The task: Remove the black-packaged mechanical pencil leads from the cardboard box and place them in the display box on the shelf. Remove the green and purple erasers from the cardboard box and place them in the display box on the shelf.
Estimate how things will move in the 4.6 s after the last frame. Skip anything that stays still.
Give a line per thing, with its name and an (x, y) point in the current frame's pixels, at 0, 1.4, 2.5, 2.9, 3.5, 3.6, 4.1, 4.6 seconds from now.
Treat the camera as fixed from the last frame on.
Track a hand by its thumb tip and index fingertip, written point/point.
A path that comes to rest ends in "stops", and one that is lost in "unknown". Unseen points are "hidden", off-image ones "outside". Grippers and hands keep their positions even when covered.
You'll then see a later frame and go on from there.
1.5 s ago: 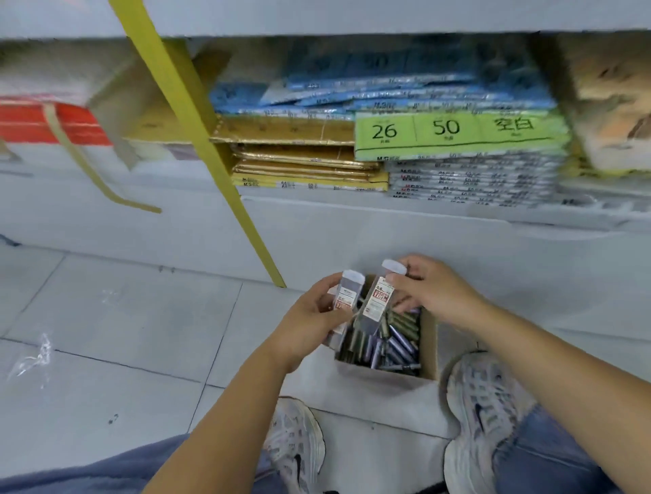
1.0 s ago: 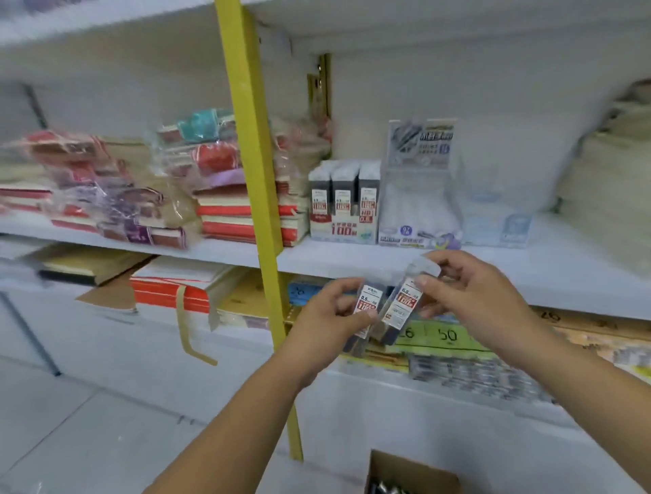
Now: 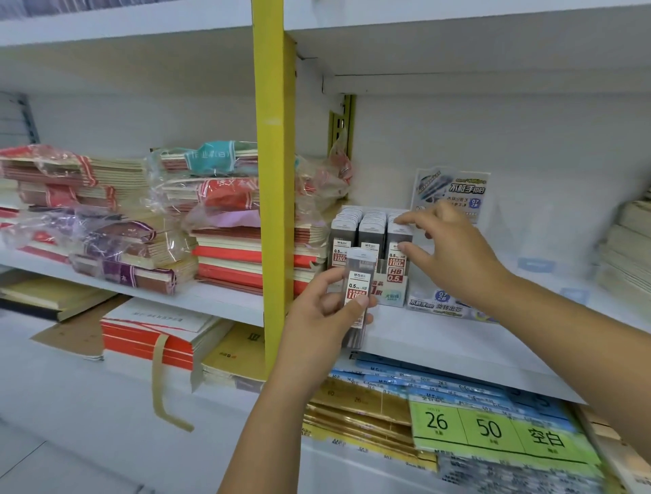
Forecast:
black pencil lead case: (357, 293) (369, 256) hidden hidden hidden hidden hidden hidden
left hand: (362, 294)/(357, 268) (392, 300)/(381, 252) outside outside outside outside stops
right hand: (399, 243)/(397, 216) (399, 233)/(395, 223) outside outside outside outside outside outside

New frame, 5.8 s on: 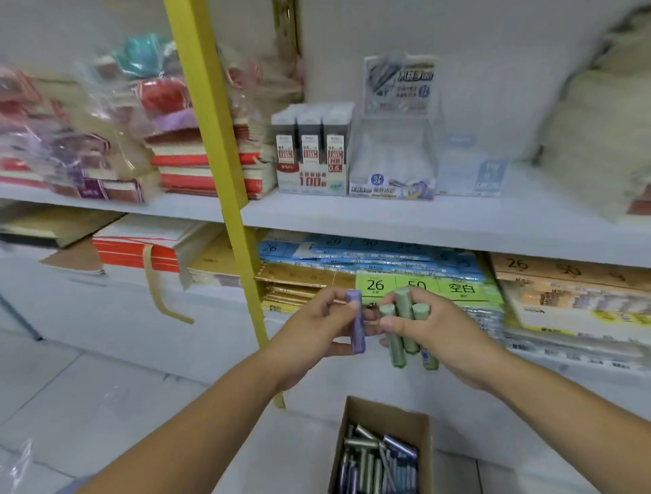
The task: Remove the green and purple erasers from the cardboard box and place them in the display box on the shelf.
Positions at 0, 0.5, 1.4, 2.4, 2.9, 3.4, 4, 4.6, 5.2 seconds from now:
green eraser: (426, 336) (412, 267) (385, 260) (383, 192) (376, 135) (362, 158) stops
green eraser: (406, 318) (397, 248) (351, 245) (350, 245) (339, 199) (335, 189) (346, 156) (389, 146) (383, 156)
green eraser: (393, 336) (369, 257) (316, 224) (333, 200) (302, 173) (292, 170) (299, 166) (320, 165) (330, 167)
purple eraser: (356, 322) (349, 255) (300, 231) (315, 205) (291, 181) (283, 179) (287, 170) (308, 176) (313, 178)
left hand: (354, 301)/(362, 304) (381, 263)/(381, 256) (332, 221)/(344, 228) (351, 198)/(353, 204) (320, 170)/(326, 167) (311, 166)/(314, 164) (318, 150)/(319, 150) (330, 170)/(337, 181) (337, 170)/(337, 172)
right hand: (377, 318)/(380, 304) (376, 240)/(366, 227) (353, 250)/(363, 254) (386, 204)/(390, 182) (378, 125)/(385, 108) (360, 153)/(356, 145) (356, 155)/(351, 137) (387, 138)/(397, 128) (383, 165)/(382, 143)

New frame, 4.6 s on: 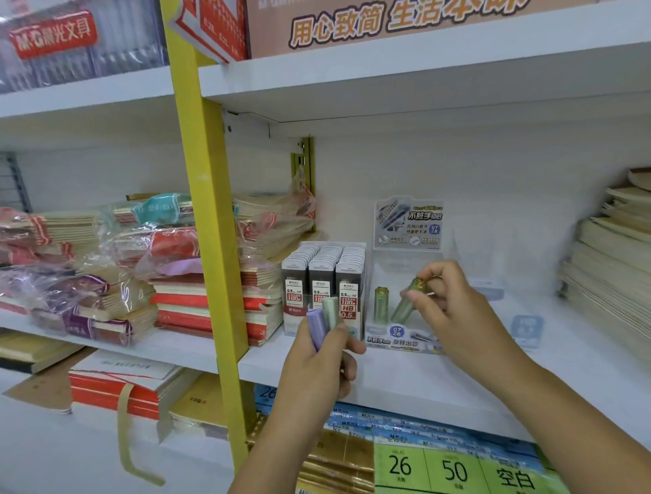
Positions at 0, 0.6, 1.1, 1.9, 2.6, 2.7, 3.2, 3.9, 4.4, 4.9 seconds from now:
green eraser: (332, 314) (343, 316) (374, 317) (383, 298) (382, 281) (381, 285) stops
purple eraser: (317, 329) (323, 331) (336, 335) (329, 331) (327, 325) (324, 325) (344, 332) (407, 348) (432, 306) (423, 305)
left hand: (343, 323)/(351, 336) (351, 324)/(350, 323) (371, 331)/(373, 323) (359, 322)/(356, 329) (340, 323)/(347, 308) (334, 321)/(345, 304) (348, 336)/(342, 323) (381, 331)/(388, 303) (400, 355)/(399, 315) (400, 356)/(398, 316)
right hand: (405, 290)/(417, 282) (401, 312)/(400, 293) (395, 289)/(383, 270) (383, 301)/(379, 252) (377, 281)/(375, 270) (376, 273)/(373, 271) (367, 320)/(352, 298) (401, 344)/(393, 313) (430, 307)/(425, 281) (418, 307)/(419, 286)

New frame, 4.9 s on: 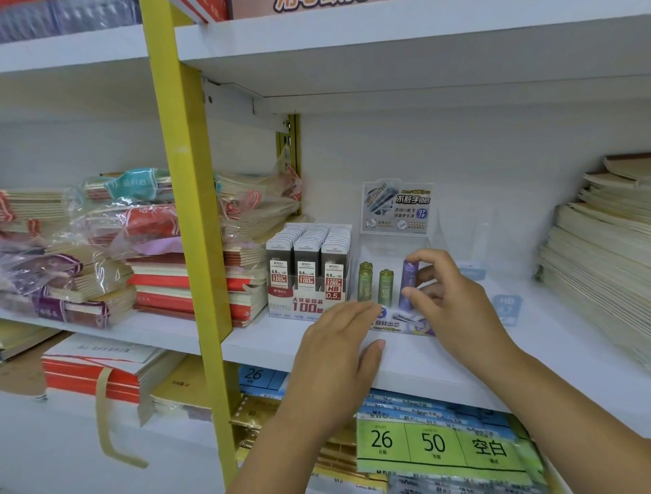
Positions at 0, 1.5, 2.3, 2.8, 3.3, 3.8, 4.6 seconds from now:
purple eraser: hidden hidden hidden hidden outside outside (411, 417)
green eraser: hidden hidden hidden hidden outside outside (363, 407)
green eraser: hidden hidden hidden hidden outside outside (345, 373)
purple eraser: hidden hidden hidden hidden outside outside (327, 384)
left hand: (384, 334)/(382, 296) outside outside outside outside outside (367, 403)/(380, 391)
right hand: (402, 287)/(404, 265) outside outside outside outside outside (399, 428)/(370, 372)

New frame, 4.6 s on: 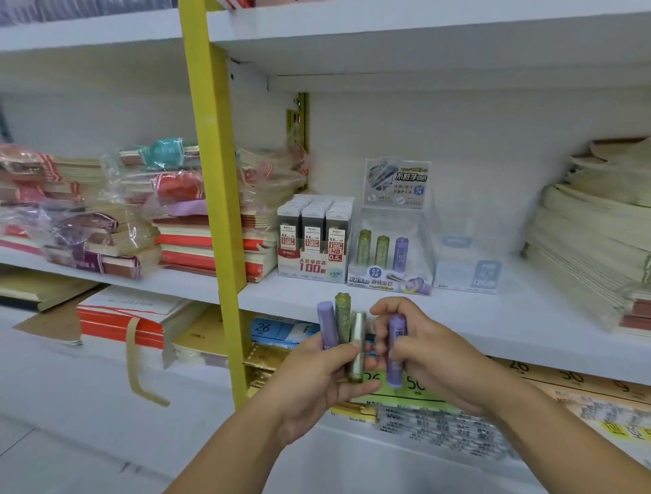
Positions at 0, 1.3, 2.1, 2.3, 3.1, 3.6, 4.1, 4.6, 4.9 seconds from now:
purple eraser: (396, 349) (423, 251) (424, 251) (421, 254) hidden hidden (418, 257) stops
green eraser: (357, 344) (359, 262) (356, 264) (355, 265) (394, 250) (391, 254) (401, 207) (385, 232) (383, 236)
green eraser: (343, 318) (349, 239) (346, 240) (345, 241) (364, 240) (349, 231) (331, 231) (339, 229) (344, 239)
purple eraser: (328, 326) (337, 250) (333, 251) (333, 250) (345, 250) (333, 241) (324, 242) (333, 249) (331, 250)
left hand: (360, 341)/(372, 333) (362, 260)/(364, 246) (359, 262)/(361, 250) (358, 262)/(361, 251) (378, 261)/(386, 258) (366, 251)/(372, 248) (350, 244)/(351, 243) (354, 254)/(356, 254) (356, 257)/(358, 251)
right hand: (385, 357)/(364, 315) (435, 248)/(424, 232) (426, 243)/(425, 224) (429, 248)/(418, 241) (397, 230)/(403, 221) (375, 263)/(377, 246) (412, 199)/(421, 187) (380, 230)/(382, 220) (384, 215)/(373, 217)

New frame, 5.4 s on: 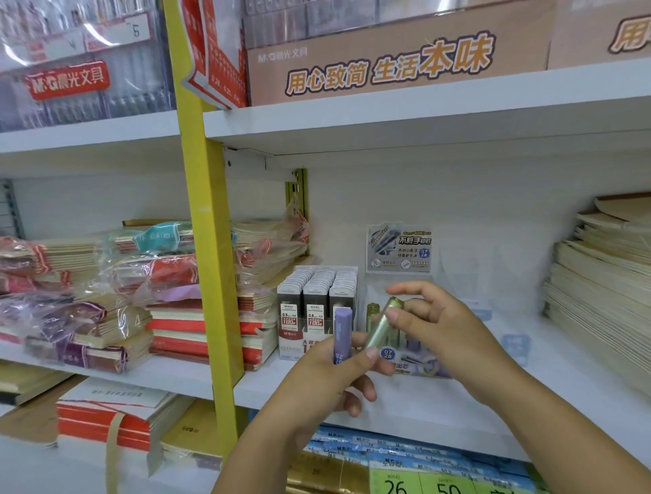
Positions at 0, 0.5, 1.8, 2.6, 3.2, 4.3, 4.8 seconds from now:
green eraser: (382, 326) (382, 289) hidden (373, 302) stops
purple eraser: (342, 334) (337, 327) (367, 338) (447, 294) (412, 303) (409, 305) (413, 314)
left hand: (376, 345)/(379, 343) (353, 337)/(346, 345) (378, 347)/(384, 336) (399, 353)/(400, 327) (399, 366)/(401, 340) (399, 365)/(405, 340) (390, 394)/(401, 358)
right hand: (385, 309)/(384, 290) (379, 277)/(381, 266) (373, 328)/(361, 316) (444, 295)/(439, 262) (411, 302)/(401, 285) (408, 301)/(405, 296) (451, 282)/(417, 265)

